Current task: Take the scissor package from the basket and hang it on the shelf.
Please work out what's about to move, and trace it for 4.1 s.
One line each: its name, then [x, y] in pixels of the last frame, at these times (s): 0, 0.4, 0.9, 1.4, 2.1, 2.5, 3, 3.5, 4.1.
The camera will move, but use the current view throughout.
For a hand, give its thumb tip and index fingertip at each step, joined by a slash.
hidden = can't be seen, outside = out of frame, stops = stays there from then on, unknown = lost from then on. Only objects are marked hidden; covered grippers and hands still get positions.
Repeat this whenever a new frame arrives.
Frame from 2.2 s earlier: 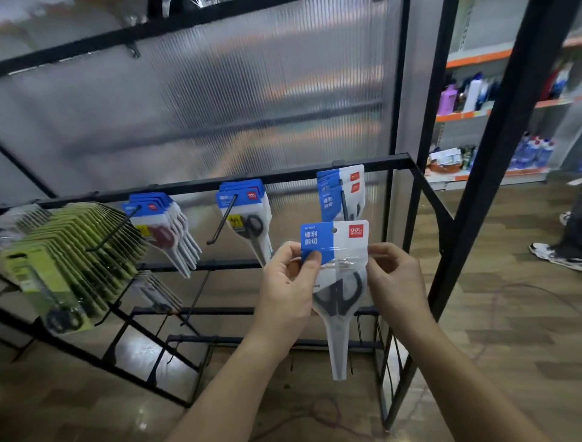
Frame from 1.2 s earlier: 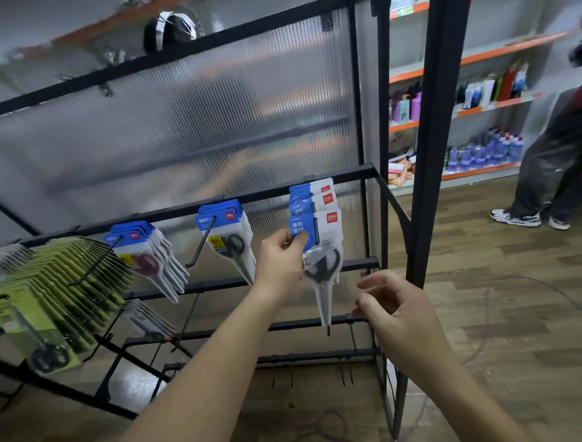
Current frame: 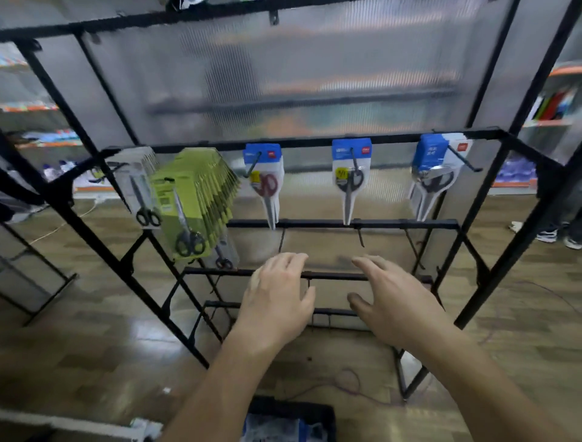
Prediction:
black scissors in blue-white package: hidden hidden hidden hidden hidden hidden outside [262, 438] [251, 435]
left hand: [313, 278]/[306, 247] [222, 338]/[224, 295] [231, 433]/[231, 368] outside/[195, 428] outside/[158, 430] outside/[222, 435] outside outside/[257, 438] [256, 432]/[259, 429]
right hand: [346, 288]/[351, 249] [278, 359]/[294, 302] outside/[337, 396] outside outside outside outside outside/[276, 440] [259, 427]/[258, 431]

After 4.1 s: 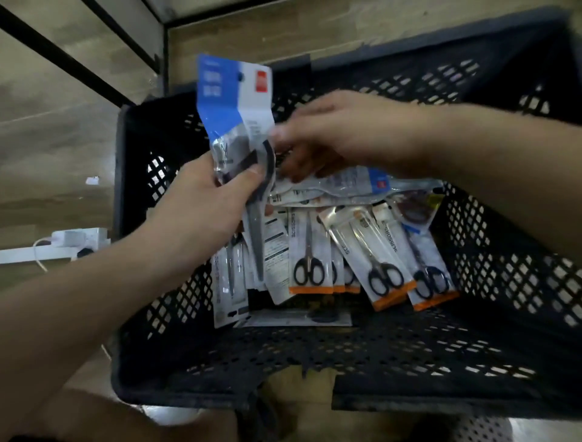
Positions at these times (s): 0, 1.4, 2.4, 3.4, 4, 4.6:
black scissors in blue-white package: [244, 159] [255, 171] [215, 175] [219, 176] [231, 177] [241, 173]
black scissors in blue-white package: hidden hidden hidden [329, 229] [399, 227] [373, 206]
red scissors in blue-topped package: hidden hidden hidden [293, 170] [308, 196] [308, 196]
red scissors in blue-topped package: hidden [334, 253] [311, 298] stops
left hand: [265, 162]/[273, 153] [269, 166]/[280, 160] [233, 161]/[233, 145] [238, 167]/[246, 153] [250, 175]/[256, 163] [259, 170]/[265, 159]
right hand: [270, 138]/[272, 159] [339, 228]/[341, 232] [317, 215]/[301, 172] [301, 188]/[297, 186] [350, 212]/[354, 201] [380, 205]/[376, 200]

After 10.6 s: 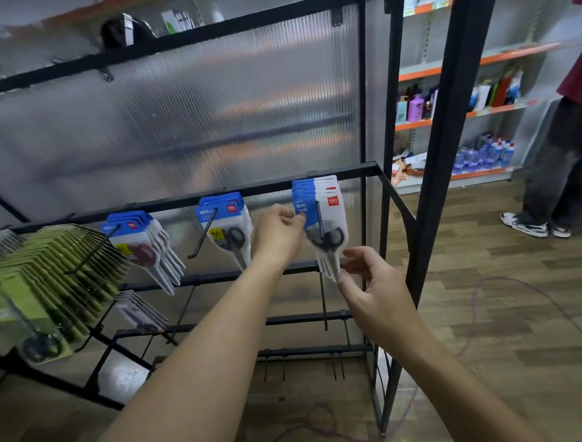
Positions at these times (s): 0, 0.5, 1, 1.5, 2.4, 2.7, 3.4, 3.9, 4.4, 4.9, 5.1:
left hand: [304, 207]/[300, 215] [204, 326]/[200, 297] outside/[47, 408] outside outside outside outside outside outside outside outside
right hand: [337, 271]/[338, 250] [263, 325]/[269, 291] outside/[154, 394] outside outside outside outside outside outside outside outside

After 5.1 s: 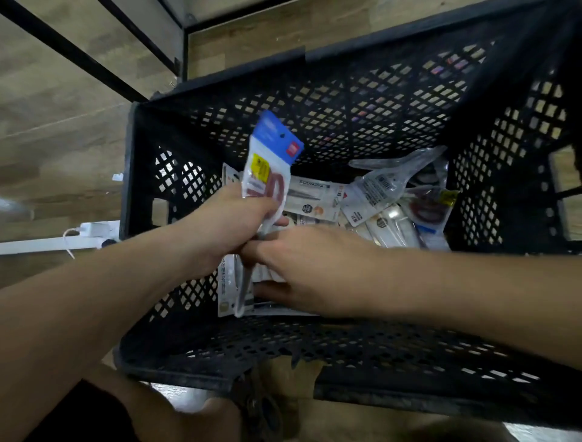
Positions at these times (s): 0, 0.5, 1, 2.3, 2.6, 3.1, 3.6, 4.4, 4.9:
red scissors in blue-topped package: [265, 193] [282, 211] [272, 203] [261, 161] [256, 171] [261, 194] [263, 202] hidden hidden
red scissors in blue-topped package: [427, 210] [413, 225] [404, 235] [347, 141] [334, 174] [334, 181] [344, 176] hidden hidden
left hand: [280, 200]/[285, 204] [295, 220]/[299, 219] [282, 198]/[289, 195] [267, 153]/[280, 152] [263, 158]/[275, 153] [250, 153]/[266, 156] [235, 152]/[256, 157] unknown
right hand: [255, 276]/[254, 264] [409, 211]/[413, 190] [376, 242]/[376, 229] [348, 122]/[329, 124] [334, 156]/[310, 160] [333, 179]/[320, 154] [323, 118]/[313, 150] unknown

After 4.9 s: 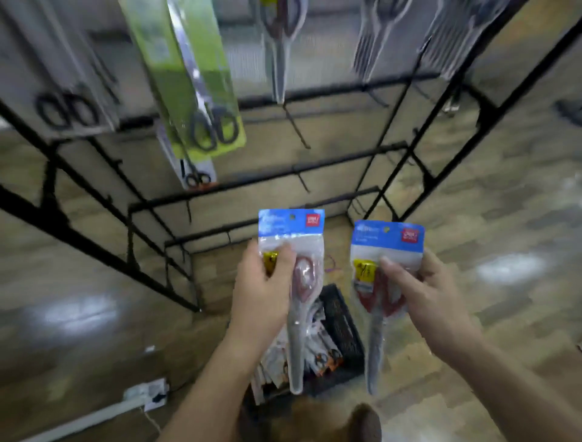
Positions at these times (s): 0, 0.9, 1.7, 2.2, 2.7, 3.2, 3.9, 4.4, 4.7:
red scissors in blue-topped package: [296, 283] [578, 98] [415, 54] [397, 43] [341, 44] [345, 38] [328, 50] outside outside
red scissors in blue-topped package: [382, 287] outside outside [538, 49] [460, 90] [479, 36] [449, 38] [424, 46] [371, 26]
left hand: [287, 245]/[291, 248] [516, 19]/[559, 8] outside outside outside outside outside/[309, 1] outside outside
right hand: [384, 262]/[380, 260] outside outside outside [470, 26]/[454, 26] outside outside outside outside

